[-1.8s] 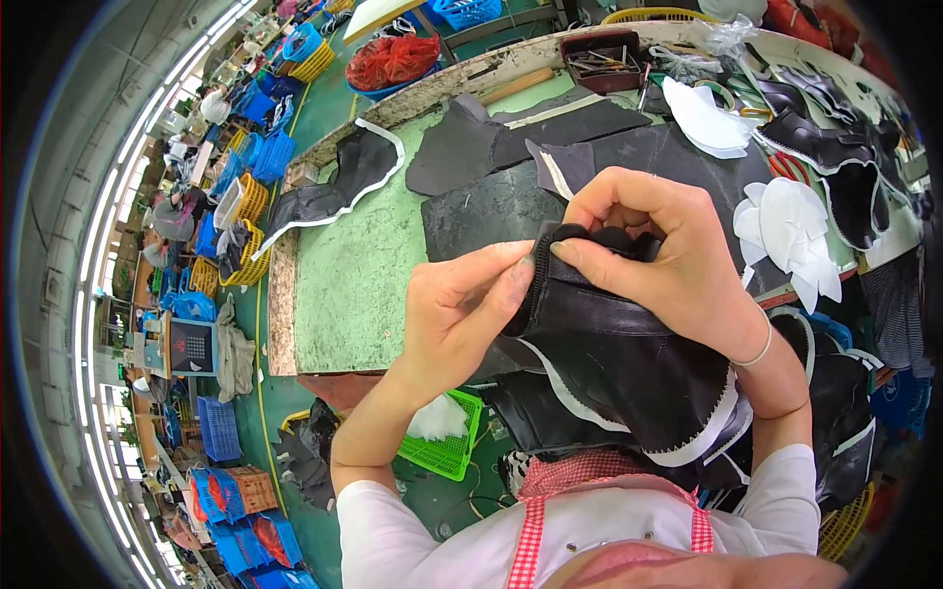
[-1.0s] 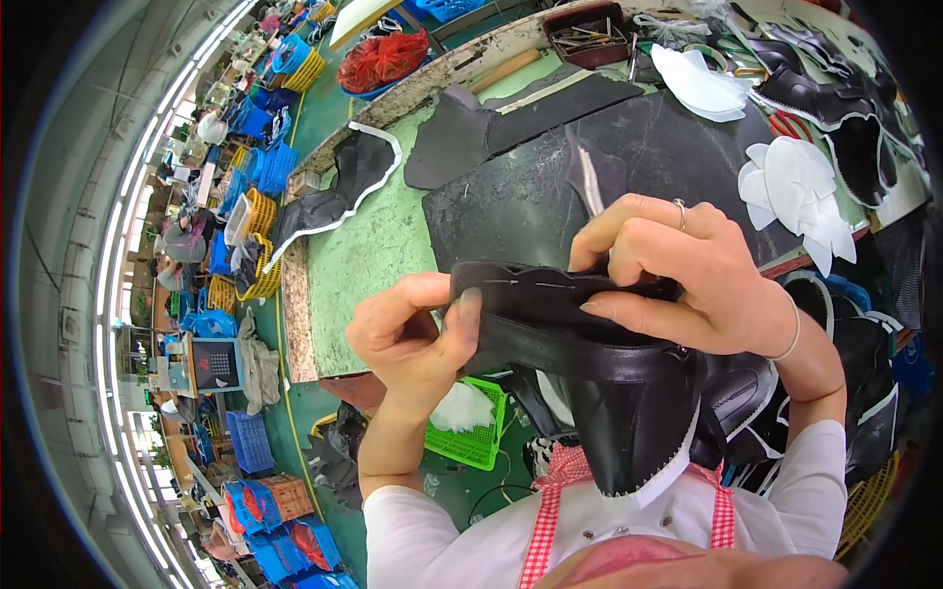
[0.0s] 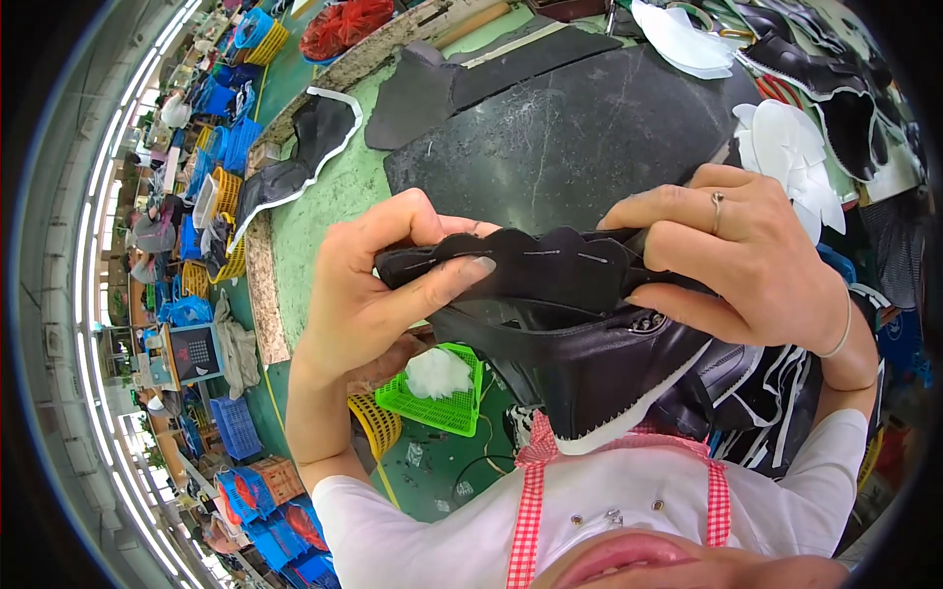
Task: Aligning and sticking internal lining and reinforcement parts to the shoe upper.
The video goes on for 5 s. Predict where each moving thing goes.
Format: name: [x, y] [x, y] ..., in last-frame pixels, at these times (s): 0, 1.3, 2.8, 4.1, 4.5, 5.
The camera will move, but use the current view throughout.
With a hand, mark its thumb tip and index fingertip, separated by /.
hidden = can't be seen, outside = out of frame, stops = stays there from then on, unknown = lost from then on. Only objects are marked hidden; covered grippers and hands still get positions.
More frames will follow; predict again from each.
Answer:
black boot upper with fur lining: [582, 331] [605, 353] [656, 332] [579, 173] [557, 217] [587, 197]
left hand: [480, 265]/[441, 262] [546, 348]/[572, 302] [603, 310]/[605, 282] [483, 223]/[489, 224] [378, 203]/[416, 193] [516, 254]/[549, 202]
right hand: [656, 294]/[688, 265] [670, 296]/[695, 261] [711, 245]/[738, 236] [565, 244]/[557, 227] [697, 187]/[690, 154] [675, 171]/[654, 142]

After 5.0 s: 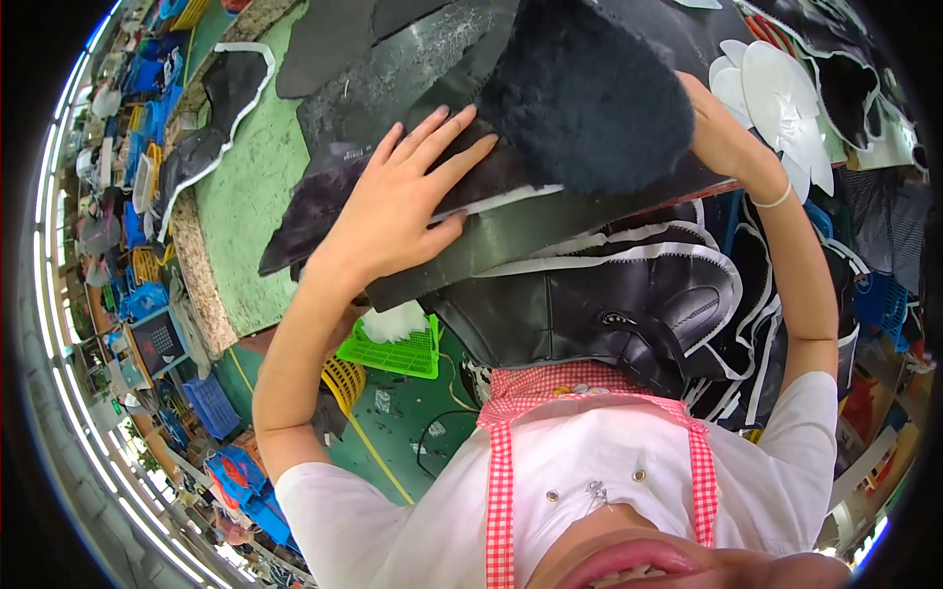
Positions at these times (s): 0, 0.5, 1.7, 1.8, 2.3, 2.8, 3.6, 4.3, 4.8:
black boot upper with fur lining: [530, 133] [529, 143] [498, 121] [497, 125] [513, 151] [464, 186] [431, 195] [396, 204] [430, 245]
left hand: [447, 206]/[482, 140] [481, 86]/[467, 76] [450, 79]/[431, 34] [447, 83]/[425, 45] [511, 218]/[513, 141] [392, 265]/[445, 212] [337, 272]/[350, 201] [352, 234]/[349, 180] [218, 107]/[302, 73]
right hand: [643, 103]/[616, 66] [626, 168]/[581, 116] [574, 61]/[578, 75] [575, 68]/[580, 79] [600, 74]/[618, 51] [528, 208]/[496, 197] [501, 172]/[465, 156] [519, 169]/[514, 122] [643, 143]/[554, 79]

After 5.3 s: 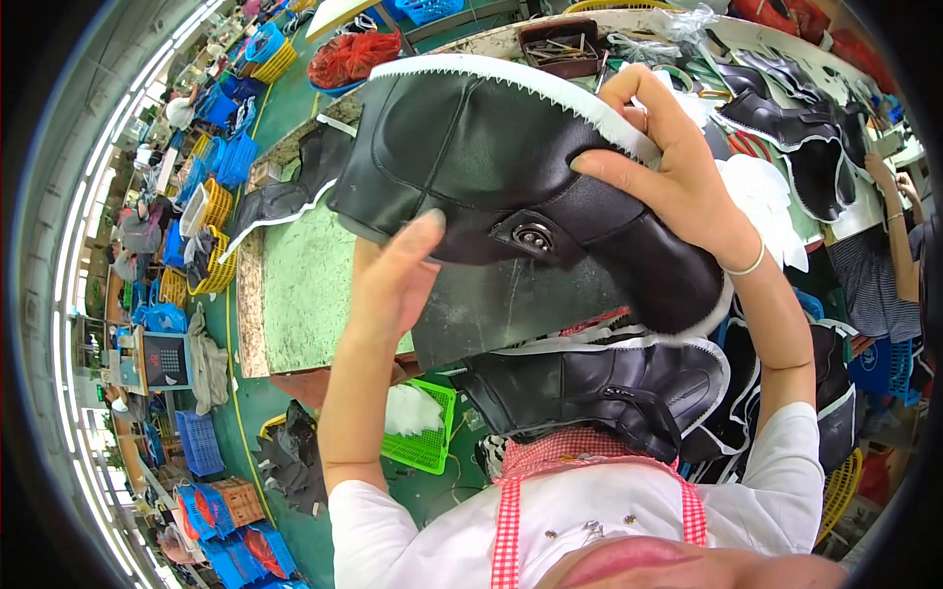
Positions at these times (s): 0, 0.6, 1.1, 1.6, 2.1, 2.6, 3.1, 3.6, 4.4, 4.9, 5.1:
black boot upper with fur lining: [530, 191] [570, 222] [572, 160] [565, 170] [577, 192] [620, 188] [507, 320] [501, 323] [544, 340] [592, 246] [612, 295]
left hand: [416, 218]/[435, 160] [488, 166]/[492, 137] [486, 167]/[513, 146] [557, 163]/[519, 95] [570, 116]/[541, 77] [576, 175]/[587, 157] [551, 226]/[518, 222] [546, 225]/[529, 238] [510, 159]/[542, 188] [442, 174]/[528, 180] [559, 212]/[580, 203]
right hand: [581, 165]/[595, 119] [586, 204]/[564, 172] [617, 179]/[585, 148] [613, 158]/[580, 107] [578, 165]/[583, 119] [659, 24]/[633, 28] [596, 198]/[597, 131] [591, 244]/[607, 213] [576, 237]/[596, 218] [644, 154]/[624, 164] [692, 292]/[684, 278]

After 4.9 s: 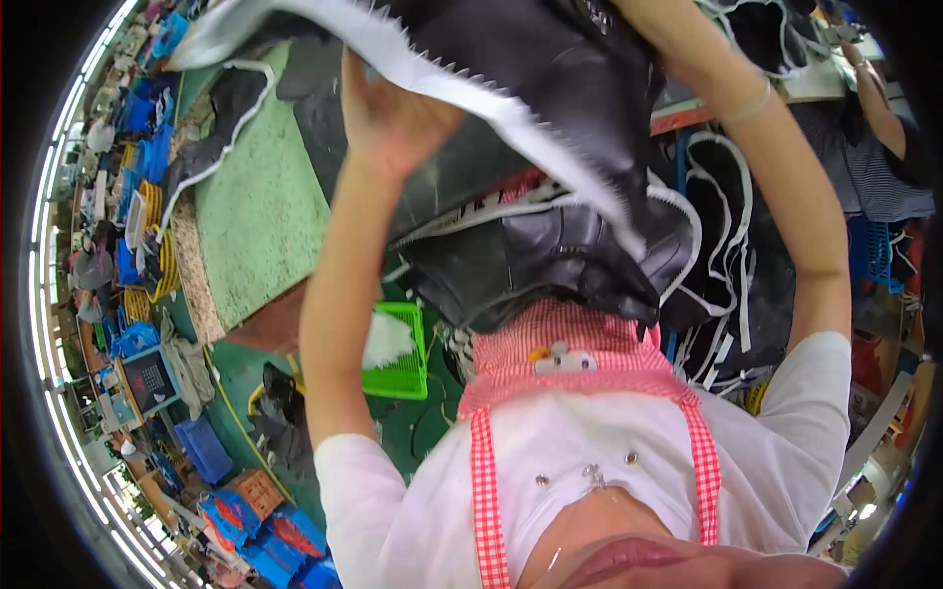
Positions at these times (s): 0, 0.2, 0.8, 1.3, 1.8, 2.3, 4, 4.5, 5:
black boot upper with fur lining: [508, 74] [537, 106] [557, 187] [574, 253] [573, 246] [564, 218] [579, 269] stops
left hand: [339, 45]/[427, 25] [453, 25]/[483, 28] [432, 223]/[451, 150] [507, 237]/[511, 189] [657, 213]/[672, 170] [622, 94]/[587, 85] [594, 28]/[585, 11] [584, 10]/outside [253, 119]/[248, 105]
right hand: outside [626, 73]/[618, 76] [669, 155]/[629, 85] [686, 201]/[649, 203] [663, 230]/[642, 205] [645, 297]/[652, 278] [597, 0]/outside outside [603, 8]/[605, 1]

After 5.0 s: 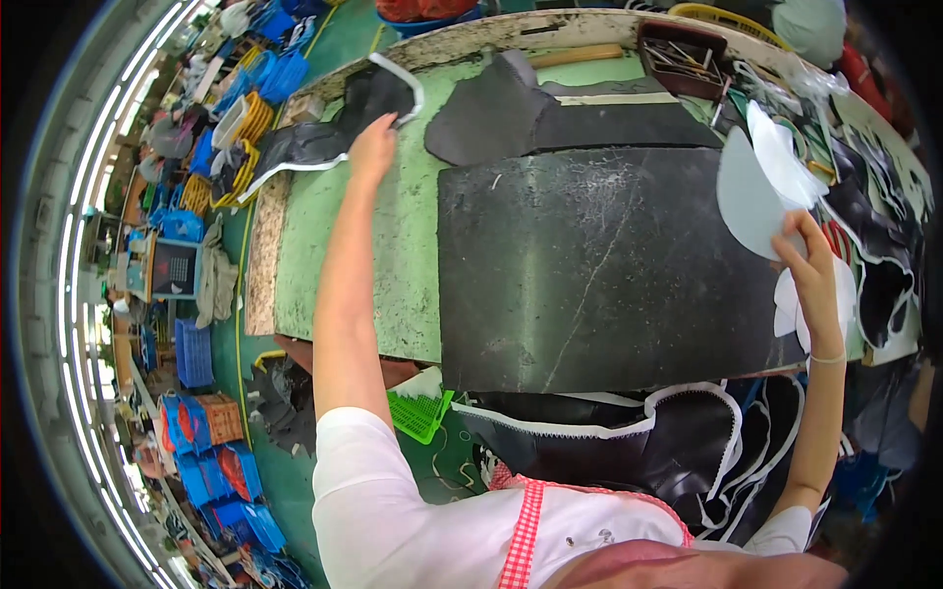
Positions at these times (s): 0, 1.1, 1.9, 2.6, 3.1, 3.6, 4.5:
unlined black boot upper with white edging: [336, 130] [550, 210] [573, 218] [573, 218] [573, 218] [573, 218] [673, 338]
white crescent toe reinforcement: [751, 196] [611, 288] [669, 291] stops
white notched heel reinforcement: hidden hidden [833, 297] [818, 282] [822, 288] [868, 256] [632, 302]
left hand: [390, 129]/[390, 109] [564, 293]/[579, 252] [627, 381]/[653, 309] [767, 364]/[796, 328] [770, 365]/[803, 320] [760, 354]/[788, 331] [574, 263]/[571, 273]
right hand: [781, 241]/[786, 231] [645, 268]/[669, 280] [785, 313]/[784, 305] [824, 295]/[819, 288] [804, 303]/[802, 300] [896, 301]/[897, 279] [684, 305]/[673, 300]

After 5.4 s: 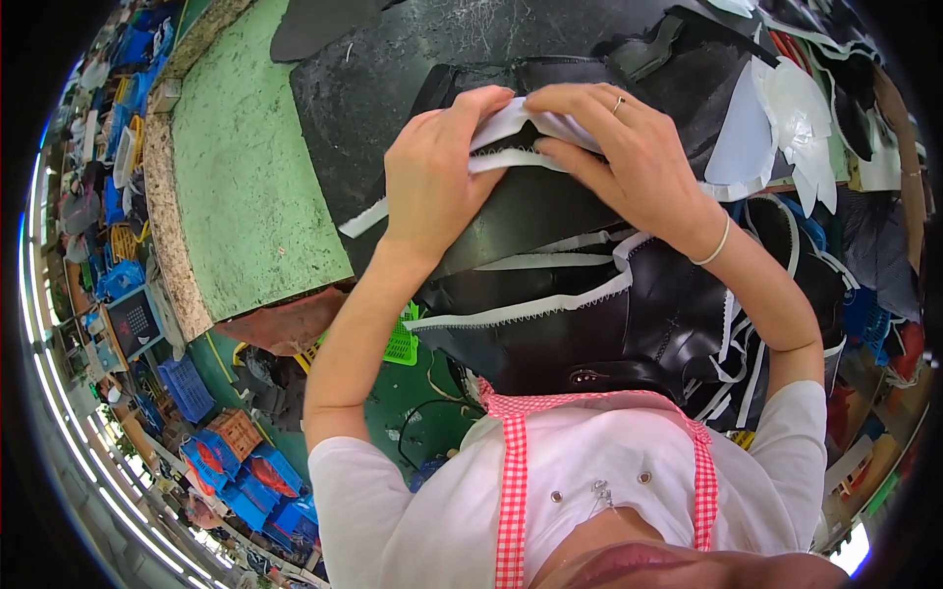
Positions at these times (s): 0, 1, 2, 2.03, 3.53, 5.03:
unlined black boot upper with white edging: [560, 110] [570, 125] [569, 126] [569, 126] [574, 138] [607, 128]
white notched heel reinforcement: [528, 121] [554, 153] [562, 161] [563, 163] [574, 170] [559, 133]
left hand: [512, 155]/[516, 101] [509, 179]/[522, 165] [511, 190]/[537, 154] [512, 192]/[538, 156] [522, 195]/[545, 158] [547, 160]/[552, 154]
right hand: [551, 163]/[549, 120] [522, 65]/[536, 83] [550, 88]/[558, 76] [554, 86]/[559, 76] [563, 103]/[559, 96] [562, 66]/[561, 58]

